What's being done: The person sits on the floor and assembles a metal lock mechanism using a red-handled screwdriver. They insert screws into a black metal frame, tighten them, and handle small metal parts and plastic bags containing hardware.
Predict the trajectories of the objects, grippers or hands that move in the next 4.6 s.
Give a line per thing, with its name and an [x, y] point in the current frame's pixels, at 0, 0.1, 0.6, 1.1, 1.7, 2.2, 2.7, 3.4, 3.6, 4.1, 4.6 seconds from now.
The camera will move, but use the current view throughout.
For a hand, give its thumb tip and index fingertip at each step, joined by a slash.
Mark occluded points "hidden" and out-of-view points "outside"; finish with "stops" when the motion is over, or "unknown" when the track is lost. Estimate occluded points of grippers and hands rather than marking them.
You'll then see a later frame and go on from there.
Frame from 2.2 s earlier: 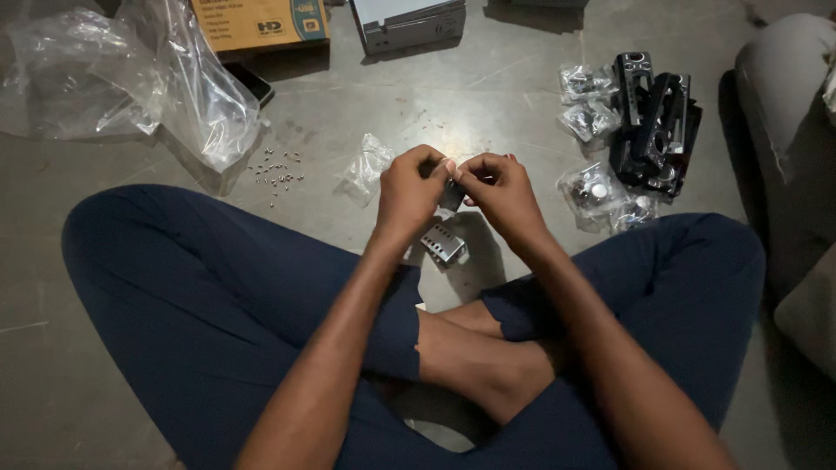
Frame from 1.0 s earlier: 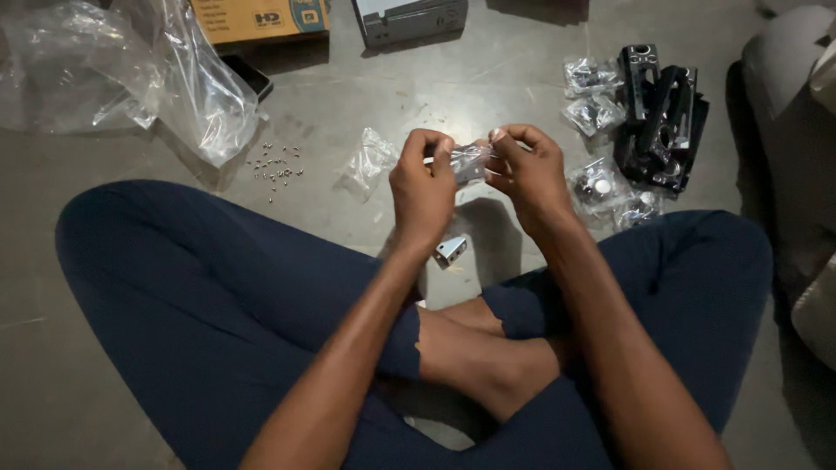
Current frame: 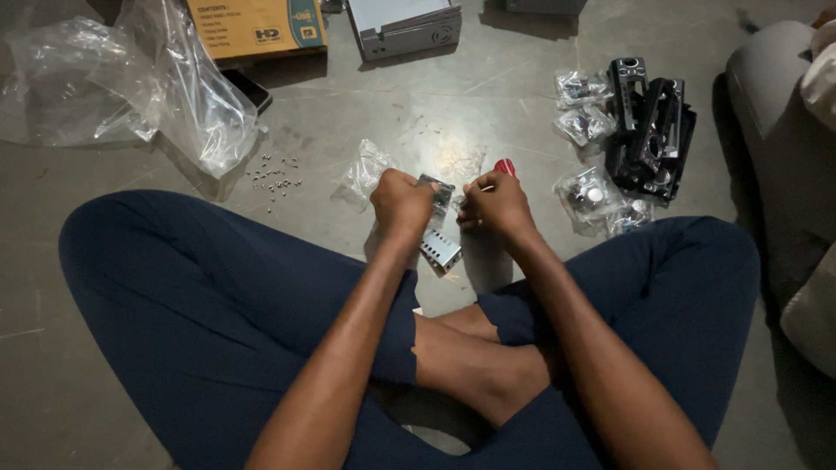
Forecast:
small clear hardware bag: [438, 197] [438, 195] [445, 195] [445, 199] [445, 204] [441, 210] [442, 202] [452, 188] [451, 188] [452, 180] [450, 177]
small square metal plate: [436, 191] [437, 188] [445, 186] [444, 190] [447, 196] [442, 190] [463, 176] [465, 179] [465, 182] [467, 191] [467, 191]
left hand: [433, 186]/[416, 191] [434, 183]/[416, 187] [429, 176]/[429, 174] [420, 180]/[419, 180] [441, 173]/[435, 177] [417, 174]/[416, 180] [418, 177]/[421, 175] [436, 173]/[428, 142] [444, 175]/[416, 143] [431, 165]/[431, 161] [434, 156]/[426, 163]
right hand: [468, 185]/[469, 192] [466, 182]/[470, 188] [452, 190]/[455, 183] [456, 188]/[459, 187] [453, 190]/[457, 189] [454, 191]/[457, 195] [474, 177]/[481, 179] [452, 186]/[456, 150] [459, 167]/[456, 166] [467, 167]/[466, 166] [466, 169]/[466, 169]

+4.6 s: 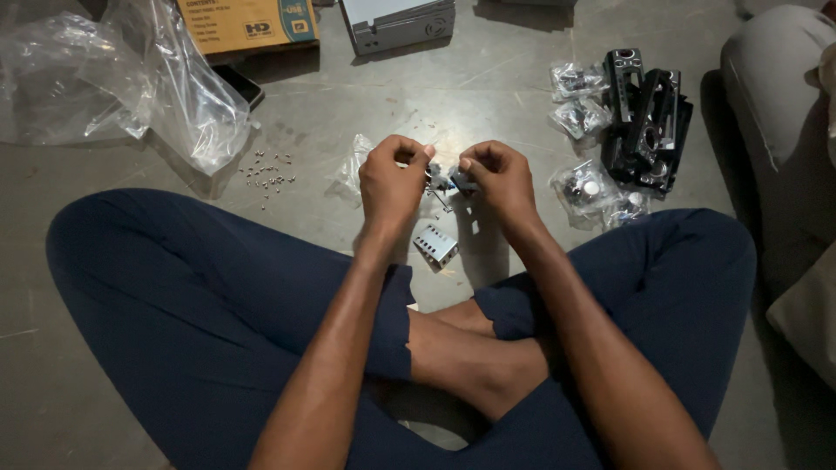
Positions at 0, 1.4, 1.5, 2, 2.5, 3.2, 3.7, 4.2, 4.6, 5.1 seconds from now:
small clear hardware bag: [447, 170] [446, 174] [448, 175] [459, 176] [467, 223] [505, 179] [485, 155] [467, 152] [448, 169] [446, 165]
left hand: [430, 148]/[421, 155] [433, 159]/[429, 168] [434, 158]/[430, 169] [437, 163]/[430, 164] [442, 212]/[438, 214] [486, 155]/[462, 160] [459, 153]/[434, 143] [450, 155]/[445, 153] [427, 157]/[422, 173] [422, 157]/[413, 168]
right hand: [463, 161]/[463, 161] [460, 159]/[461, 166] [461, 161]/[459, 162] [475, 157]/[475, 163] [487, 214]/[484, 219] [525, 166]/[517, 171] [514, 143]/[508, 152] [488, 141]/[487, 149] [471, 157]/[471, 172] [469, 161]/[469, 173]

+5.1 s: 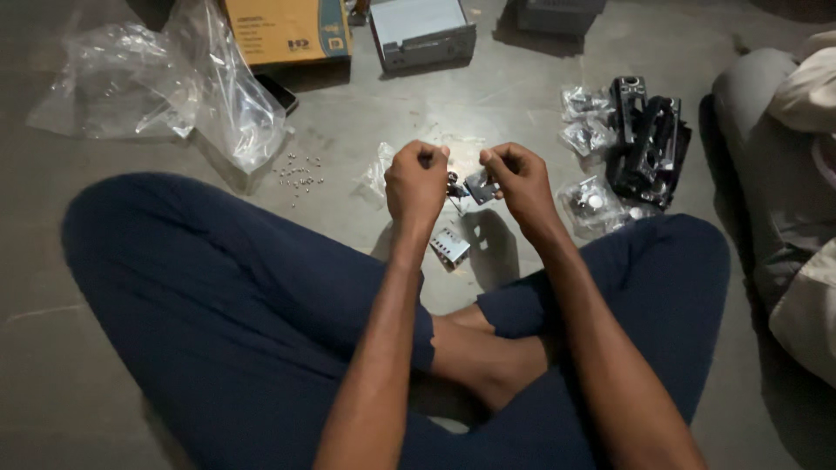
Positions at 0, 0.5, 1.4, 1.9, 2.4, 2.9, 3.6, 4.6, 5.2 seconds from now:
small clear hardware bag: [465, 157] [476, 154] [482, 146] [482, 147] [489, 146] [489, 146] [484, 145] [447, 150] [368, 161]
left hand: [445, 148]/[436, 157] [446, 145]/[439, 155] [425, 159]/[422, 173] [426, 156]/[420, 167] [174, 179]/[148, 179] [176, 180]/[153, 187] [429, 107]/[416, 120] [455, 144]/[456, 147] [265, 69]/[172, 56]
right hand: [485, 154]/[484, 165] [493, 150]/[489, 161] [501, 144]/[500, 156] [502, 145]/[499, 159] [506, 144]/[503, 159] [508, 143]/[505, 158] [507, 145]/[505, 149] [494, 146]/[487, 146] [541, 139]/[531, 147]

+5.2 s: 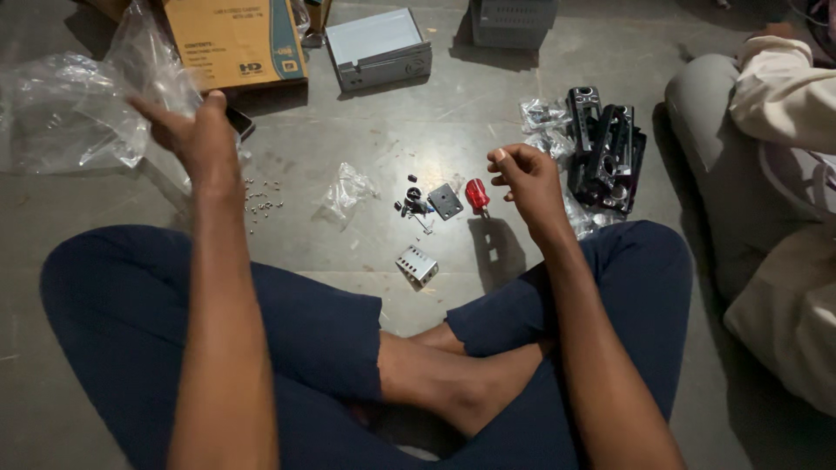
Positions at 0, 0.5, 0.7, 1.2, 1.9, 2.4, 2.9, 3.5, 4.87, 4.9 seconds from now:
small clear hardware bag: [324, 188] [248, 206] [214, 214] stops
crumpled empty clear bag: [346, 193] [355, 184] [358, 181] [346, 159] [204, 94] [267, 135] [265, 147] stops
long black faceplate frame: [609, 149] [609, 149] [609, 149] [609, 149] [615, 131] [628, 138] [419, 200] [363, 198] [363, 178] [363, 177]
left hand: [219, 102]/[122, 95] [373, 179]/[358, 154] [348, 196]/[345, 175] [344, 139]/[345, 163] [246, 108]/[180, 106] [302, 150]/[280, 142] [426, 207]/[406, 126] [333, 112]/[384, 146] [353, 145]/[368, 155] [354, 145]/[372, 156]
right hand: [500, 154]/[492, 161] [482, 197]/[488, 168] [472, 182]/[480, 150] [481, 145]/[483, 144] [576, 161]/[607, 146] [611, 149]/[647, 155] [466, 167]/[451, 176] [431, 212]/[433, 199] [404, 224]/[396, 207] [406, 224]/[396, 207]

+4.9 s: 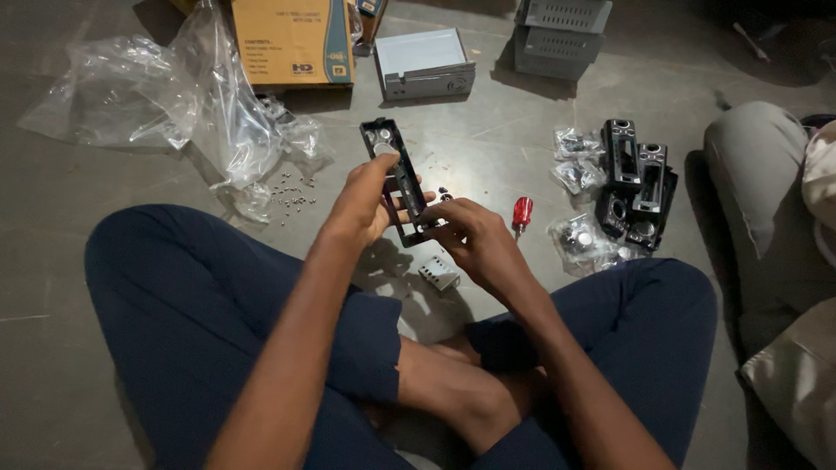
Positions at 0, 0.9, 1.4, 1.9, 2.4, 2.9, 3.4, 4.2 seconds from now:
long black faceplate frame: [396, 183] [436, 130] [432, 128] [407, 123] [381, 120] [383, 124] [397, 122] [456, 148]
thin metal pin: [449, 232] [449, 232] [449, 232] [449, 232] [449, 232] hidden hidden [468, 220]
left hand: [390, 151]/[404, 163] [466, 204]/[440, 163] [467, 204]/[436, 157] [449, 185]/[419, 157] [428, 177]/[393, 156] [432, 179]/[399, 158] [441, 183]/[406, 159] [467, 222]/[449, 181]
right hand: [432, 233]/[425, 215] [462, 207]/[459, 185] [468, 207]/[468, 188] [481, 203]/[484, 181] [468, 236]/[460, 227] [442, 249]/[442, 247] [440, 251]/[438, 242] [471, 208]/[471, 193]

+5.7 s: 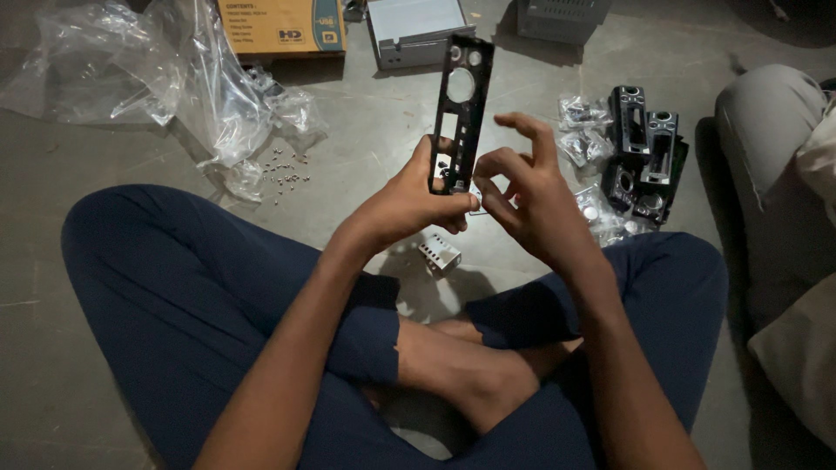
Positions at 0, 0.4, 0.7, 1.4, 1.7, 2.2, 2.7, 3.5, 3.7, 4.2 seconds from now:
long black faceplate frame: [460, 116] [470, 122] [475, 125] [482, 129] [483, 132] [483, 130] [485, 129] [486, 123] [489, 124] [488, 107]
left hand: [475, 199]/[458, 153] [466, 209]/[454, 158] [463, 210]/[449, 160] [459, 214]/[448, 159] [459, 215]/[448, 158] [461, 212]/[448, 161] [463, 210]/[451, 156] [468, 207]/[454, 152] [468, 202]/[456, 146] [477, 195]/[458, 135]
right hand: [478, 192]/[483, 175] [468, 197]/[472, 179] [466, 195]/[472, 182] [465, 196]/[470, 183] [467, 197]/[471, 186] [467, 194]/[472, 182] [466, 194]/[472, 182] [470, 185]/[473, 172] [466, 184]/[469, 169] [480, 173]/[487, 167]

